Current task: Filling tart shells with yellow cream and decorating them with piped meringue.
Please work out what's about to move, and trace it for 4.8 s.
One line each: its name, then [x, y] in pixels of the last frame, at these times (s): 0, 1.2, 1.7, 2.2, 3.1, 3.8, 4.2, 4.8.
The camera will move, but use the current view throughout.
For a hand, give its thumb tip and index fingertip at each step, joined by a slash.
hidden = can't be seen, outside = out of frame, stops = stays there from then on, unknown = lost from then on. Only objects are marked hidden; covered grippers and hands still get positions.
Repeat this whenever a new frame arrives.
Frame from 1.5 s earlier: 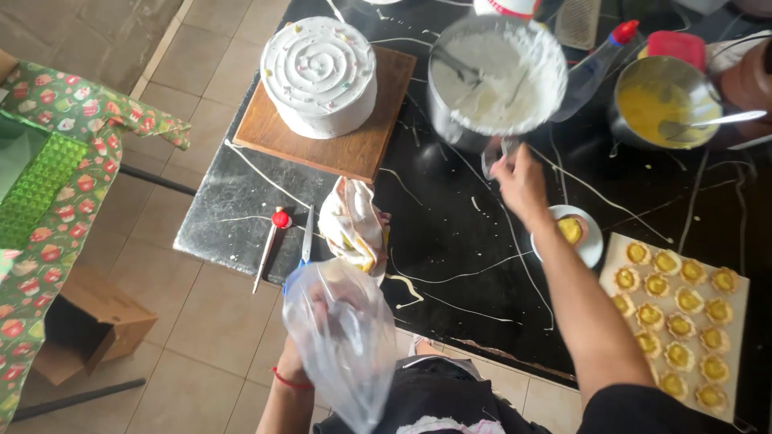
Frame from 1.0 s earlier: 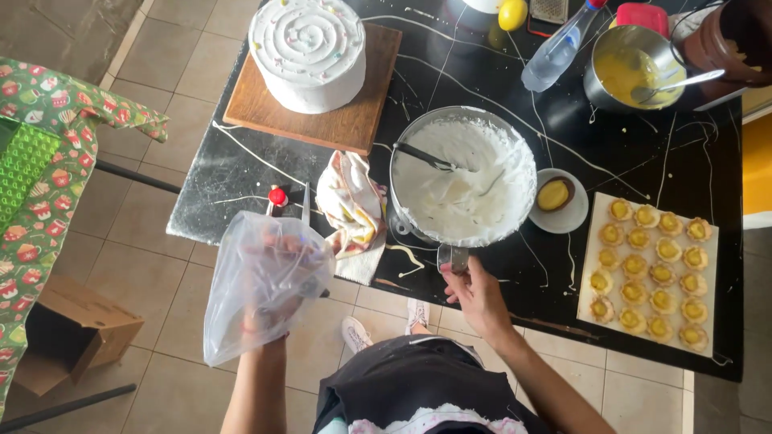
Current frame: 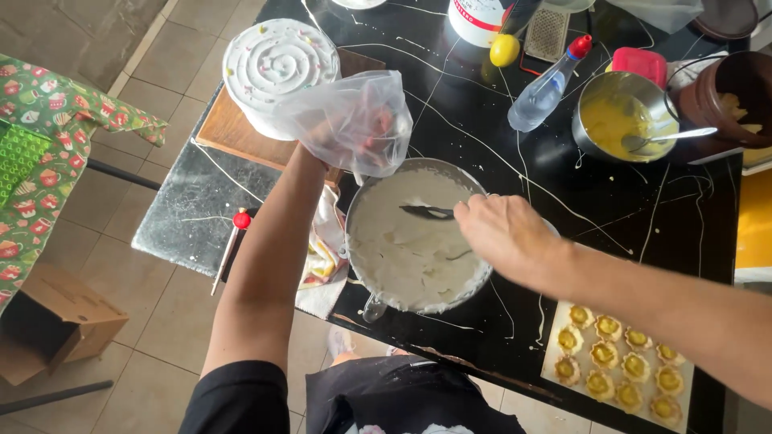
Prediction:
clear plastic piping bag: [350, 121] [353, 134] [333, 152] [306, 137] [350, 188] [375, 231] [273, 218] [269, 241]
black-handled spatula: [434, 213] hidden [428, 260] [437, 258] [474, 187] [472, 240] [531, 242] [441, 257]
left hand: [364, 88]/[396, 132] [381, 96]/[400, 161] [350, 105]/[385, 178] [350, 123]/[359, 110] [386, 217]/[371, 146] [354, 214]/[364, 145] [247, 218]/[272, 169] [293, 203]/[304, 201]
right hand: [475, 222]/[472, 220] [466, 229]/[466, 231] [437, 256]/[436, 266] [462, 266]/[472, 289] [477, 278]/[492, 216] [555, 281]/[504, 259] [602, 265]/[568, 234] [456, 262]/[460, 276]

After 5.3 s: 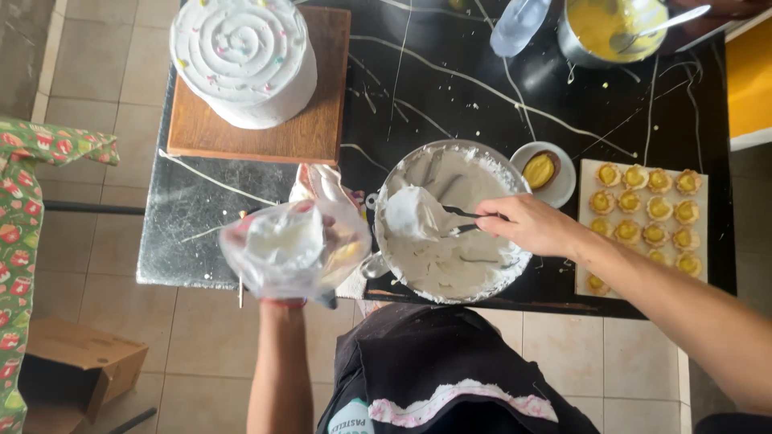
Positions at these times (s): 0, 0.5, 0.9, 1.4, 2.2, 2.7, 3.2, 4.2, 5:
clear plastic piping bag: [293, 248] [361, 305] [357, 263] [347, 255] [304, 259] [312, 258] [354, 260] [324, 333] [361, 410]
black-handled spatula: [452, 219] [440, 217] [474, 224] [503, 193] [484, 225] [460, 243] [429, 227] [493, 219] [493, 219]
left hand: [279, 214]/[303, 209] [295, 291]/[428, 225] [322, 216]/[420, 205] [253, 219]/[407, 194] [332, 248]/[396, 235] [343, 258]/[390, 241] [327, 238]/[362, 211] [330, 279]/[344, 247] [324, 387]/[341, 388]
right hand: [485, 226]/[493, 238] [498, 252]/[496, 231] [604, 228]/[525, 228] [583, 190]/[538, 167] [508, 207]/[515, 236] [482, 232]/[489, 245] [499, 246]/[480, 223] [392, 279]/[339, 310] [386, 416]/[376, 389]

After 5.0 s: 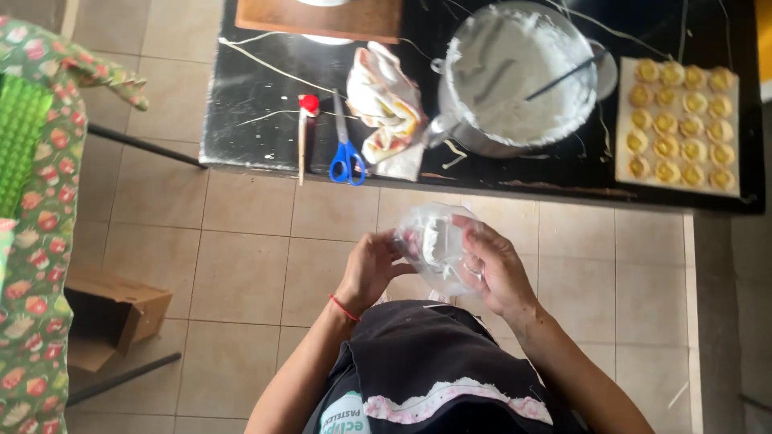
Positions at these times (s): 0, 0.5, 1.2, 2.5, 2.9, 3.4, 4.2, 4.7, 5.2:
clear plastic piping bag: [439, 247] [497, 277] [713, 404] outside outside outside outside outside outside
left hand: [398, 239]/[413, 240] [439, 261]/[446, 258] [703, 341]/[692, 334] outside outside [691, 73]/outside [640, 51]/[640, 63] outside [703, 161]/[738, 172]
right hand: [472, 235]/[457, 219] [554, 284]/[544, 273] [764, 422]/[761, 335] outside outside outside/[738, 22] outside outside outside

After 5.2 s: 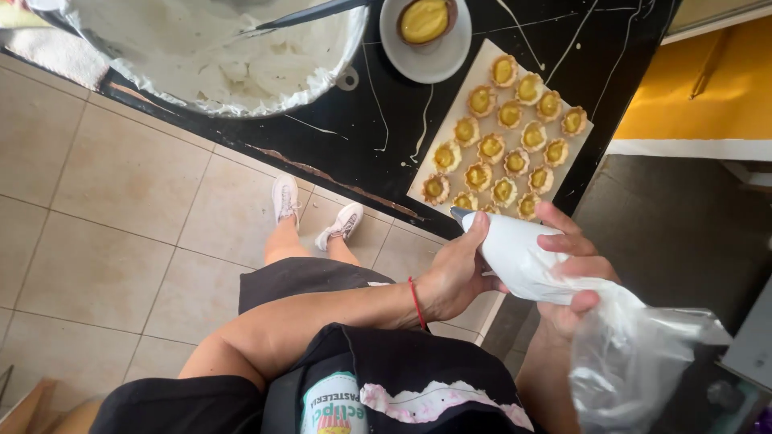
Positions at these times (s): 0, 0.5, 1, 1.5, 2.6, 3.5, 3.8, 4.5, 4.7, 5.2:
clear plastic piping bag: [567, 283] [528, 243] [523, 233] [524, 233] [561, 192] [553, 177] [623, 180] [576, 141] [579, 142] [641, 114]
left hand: [482, 216]/[513, 243] [464, 193]/[497, 226] [457, 183]/[491, 215] [456, 180]/[495, 215] [478, 148]/[522, 174] [469, 149]/[516, 171] [511, 150]/[558, 182] [487, 119]/[530, 145] [491, 119]/[535, 144] [531, 93]/[573, 124]
right hand: [588, 310]/[562, 280] [547, 228]/[520, 243] [535, 207]/[515, 228] [538, 218]/[512, 225] [582, 161]/[540, 195] [546, 174]/[527, 184] [673, 152]/[592, 164] [581, 124]/[556, 150] [592, 128]/[560, 152] [695, 74]/[624, 113]

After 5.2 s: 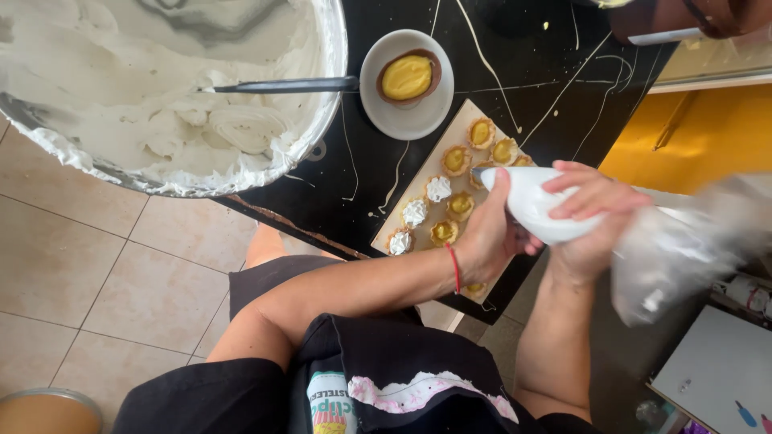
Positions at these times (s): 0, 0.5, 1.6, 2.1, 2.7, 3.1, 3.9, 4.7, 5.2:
clear plastic piping bag: [597, 221] [562, 185] [589, 157] [638, 192] [592, 206] [596, 201] [613, 177] [608, 268] [566, 248]
left hand: [501, 171]/[538, 204] [476, 153]/[512, 185] [506, 127]/[536, 157] [535, 144]/[565, 179] [509, 175]/[526, 208] [508, 175]/[527, 206] [527, 152]/[545, 185] [509, 217]/[530, 253] [480, 209]/[498, 241]
right hand: [647, 210]/[582, 222] [585, 177]/[548, 193] [612, 140]/[577, 164] [668, 187]/[635, 166] [581, 196]/[566, 213] [592, 192]/[570, 213] [617, 160]/[607, 167] [632, 265]/[574, 275] [560, 263]/[554, 237]

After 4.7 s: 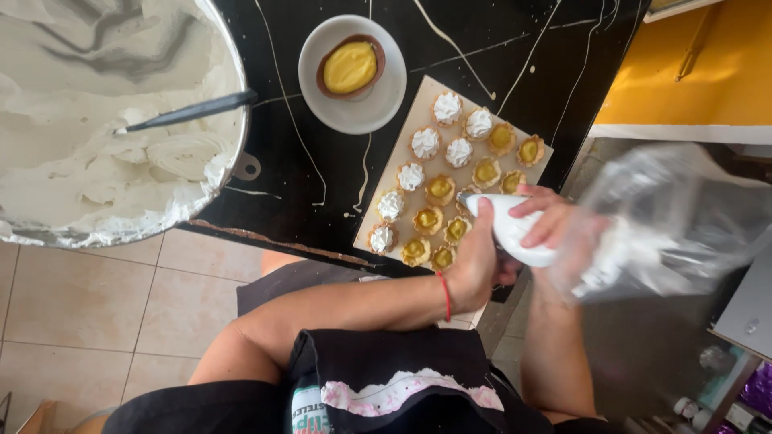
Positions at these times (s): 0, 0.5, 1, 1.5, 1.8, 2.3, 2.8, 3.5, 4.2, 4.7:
clear plastic piping bag: [591, 237] [547, 220] [576, 287] [530, 258] [531, 258] [529, 304] [516, 290] [558, 321] [542, 304] [566, 272]
left hand: [483, 196]/[513, 231] [453, 192]/[479, 222] [472, 237]/[498, 272] [441, 230]/[466, 262] [442, 230]/[466, 261] [437, 266]/[458, 299] [428, 263]/[448, 293] [470, 279]/[486, 313] [463, 276]/[480, 306] [475, 245]/[495, 275]
right hand: [609, 235]/[551, 252] [537, 241]/[531, 212] [537, 310]/[521, 268] [511, 262]/[482, 272] [521, 270]/[480, 271] [507, 308]/[482, 315] [460, 275]/[481, 280] [525, 320]/[501, 335] [517, 307]/[497, 328] [538, 271]/[516, 293]

